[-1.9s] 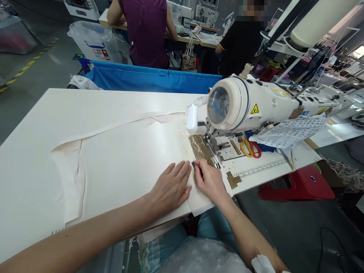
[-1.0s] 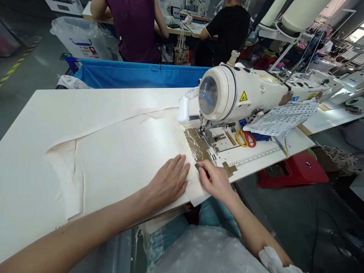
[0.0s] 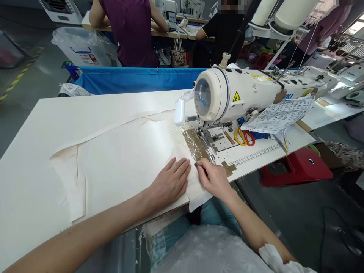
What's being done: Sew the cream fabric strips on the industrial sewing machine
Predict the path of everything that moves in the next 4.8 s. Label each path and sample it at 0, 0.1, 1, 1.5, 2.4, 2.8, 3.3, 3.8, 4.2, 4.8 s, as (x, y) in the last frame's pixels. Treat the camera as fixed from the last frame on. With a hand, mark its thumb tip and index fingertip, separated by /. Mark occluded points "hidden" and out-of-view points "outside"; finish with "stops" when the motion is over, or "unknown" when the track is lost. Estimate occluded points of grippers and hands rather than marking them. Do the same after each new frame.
cream fabric strip: (193, 178) (193, 178) (196, 178) (195, 178) (194, 167) (198, 171) (190, 162) (192, 164) (186, 157) (186, 158)
small metal tool: (196, 165) (195, 164) (202, 171) (201, 171) (201, 173) (208, 180) (200, 172) (209, 182) (198, 168) (200, 171)
left hand: (188, 180)/(192, 167) (188, 180)/(192, 167) (190, 183)/(196, 172) (190, 184)/(194, 172) (194, 190)/(198, 177) (194, 188)/(197, 176) (192, 187)/(197, 175) (191, 187)/(197, 176) (188, 182)/(194, 172) (189, 183)/(195, 173)
right hand: (199, 167)/(196, 167) (198, 166)/(195, 167) (205, 173)/(201, 173) (205, 175)/(202, 178) (204, 175)/(201, 176) (213, 181)/(211, 186) (204, 174)/(201, 175) (213, 183)/(211, 188) (200, 171)/(198, 173) (205, 175)/(202, 179)

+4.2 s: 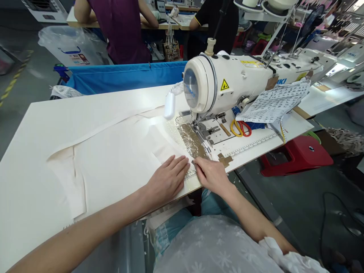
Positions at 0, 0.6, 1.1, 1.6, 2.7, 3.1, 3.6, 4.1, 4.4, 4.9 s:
small metal tool: (194, 162) (196, 164) (199, 166) (198, 165) (197, 164) (199, 166) (197, 164) (204, 169) (201, 165) (199, 165)
left hand: (184, 176)/(190, 165) (185, 176)/(191, 166) (189, 179)/(194, 168) (189, 179)/(194, 169) (188, 177)/(193, 167) (189, 178)/(194, 167) (189, 180)/(194, 169) (189, 178)/(194, 168) (190, 182)/(196, 170) (191, 181)/(196, 171)
right hand: (196, 164)/(194, 166) (200, 167)/(199, 171) (201, 168)/(199, 170) (203, 170)/(202, 174) (202, 168)/(200, 172) (202, 169)/(200, 172) (198, 165)/(197, 168) (208, 171)/(207, 175) (204, 166)/(201, 169) (201, 166)/(198, 168)

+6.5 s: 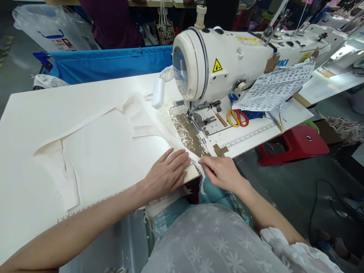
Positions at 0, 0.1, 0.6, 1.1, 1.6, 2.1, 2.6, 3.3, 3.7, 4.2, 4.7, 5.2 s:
small metal tool: (200, 162) (196, 159) (194, 157) (202, 163) (199, 161) (202, 162) (194, 156) (201, 160) (200, 159) (206, 165) (196, 153) (202, 160)
right hand: (205, 165)/(203, 168) (201, 163)/(199, 166) (197, 159)/(195, 161) (206, 165)/(204, 169) (202, 162)/(199, 164) (207, 165)/(204, 169) (199, 159)/(197, 162) (205, 162)/(201, 164) (204, 161)/(200, 164) (210, 166)/(209, 170) (200, 155)/(196, 157) (205, 160)/(203, 164)

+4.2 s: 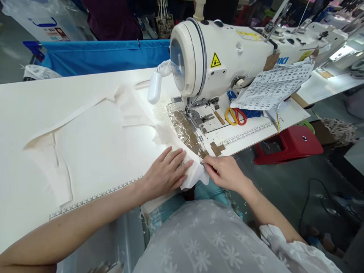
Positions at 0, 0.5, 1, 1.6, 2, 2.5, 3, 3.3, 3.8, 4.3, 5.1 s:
cream fabric strip: (176, 143) (173, 138) (174, 138) (173, 139) (173, 139) (174, 139) (174, 139) (170, 133) stops
small metal tool: (202, 162) (192, 151) (198, 157) (188, 148) (198, 150) (196, 156) (205, 164) (192, 153) (190, 150) (191, 150) (193, 153)
left hand: (185, 173)/(191, 161) (184, 168)/(189, 156) (183, 167)/(189, 157) (182, 168)/(190, 157) (180, 169)/(189, 156) (185, 170)/(191, 159) (180, 167)/(190, 158) (176, 161)/(185, 151) (183, 166)/(188, 154) (176, 159)/(183, 149) (178, 163)/(185, 152)
right hand: (206, 164)/(205, 168) (196, 152)/(193, 154) (201, 158)/(199, 161) (190, 150)/(188, 151) (201, 153)/(198, 154) (199, 158)/(196, 159) (209, 165)/(206, 169) (196, 156)/(194, 158) (194, 153)/(192, 154) (196, 155)/(194, 156) (198, 156)/(196, 159)

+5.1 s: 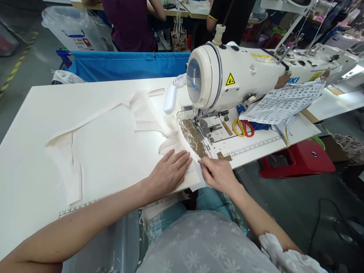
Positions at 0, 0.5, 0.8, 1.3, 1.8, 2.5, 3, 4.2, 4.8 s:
cream fabric strip: (176, 140) (176, 139) (175, 139) (174, 138) (174, 138) (175, 138) (175, 140) (172, 167) (172, 191)
small metal tool: (200, 162) (200, 160) (197, 159) (201, 162) (199, 160) (204, 164) (210, 169) (216, 163) (199, 191)
left hand: (185, 170)/(192, 160) (189, 175)/(196, 164) (189, 175)/(195, 164) (191, 174)/(196, 164) (192, 177)/(197, 165) (193, 177)/(200, 168) (192, 177)/(199, 168) (180, 137)/(174, 139) (176, 224)/(175, 211)
right hand: (204, 165)/(202, 168) (202, 162)/(200, 163) (199, 161)/(198, 163) (205, 166)/(203, 169) (202, 163)/(200, 165) (207, 166)/(204, 168) (214, 171)/(212, 176) (217, 168)/(213, 168) (201, 193)/(200, 191)

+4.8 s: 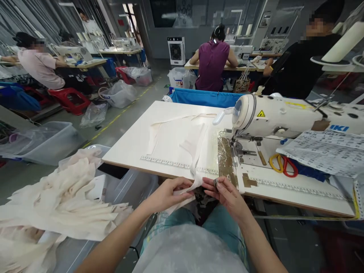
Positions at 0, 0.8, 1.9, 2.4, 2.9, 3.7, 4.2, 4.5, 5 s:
cream fabric strip: (197, 174) (181, 202) (177, 196) stops
cream fabric strip: (162, 123) (162, 123) (161, 123) (202, 189) (208, 200) (221, 212) (234, 199) (224, 189) (214, 184)
small metal tool: (216, 182) (216, 204) (201, 204) (197, 176) (219, 202) (274, 249) (266, 236) (257, 198) (213, 152)
left hand: (192, 192)/(193, 188) (162, 201)/(154, 204) (152, 122)/(152, 126) (206, 227)/(204, 225) (217, 181)/(201, 187) (195, 169)/(189, 171) (213, 159)/(214, 161) (209, 165)/(213, 160) (209, 165)/(211, 158)
right hand: (217, 182)/(216, 185) (217, 202)/(218, 204) (203, 203)/(202, 209) (198, 175)/(199, 178) (222, 198)/(222, 205) (275, 244)/(277, 264) (268, 231)/(269, 249) (256, 198)/(255, 205) (214, 153)/(213, 153)

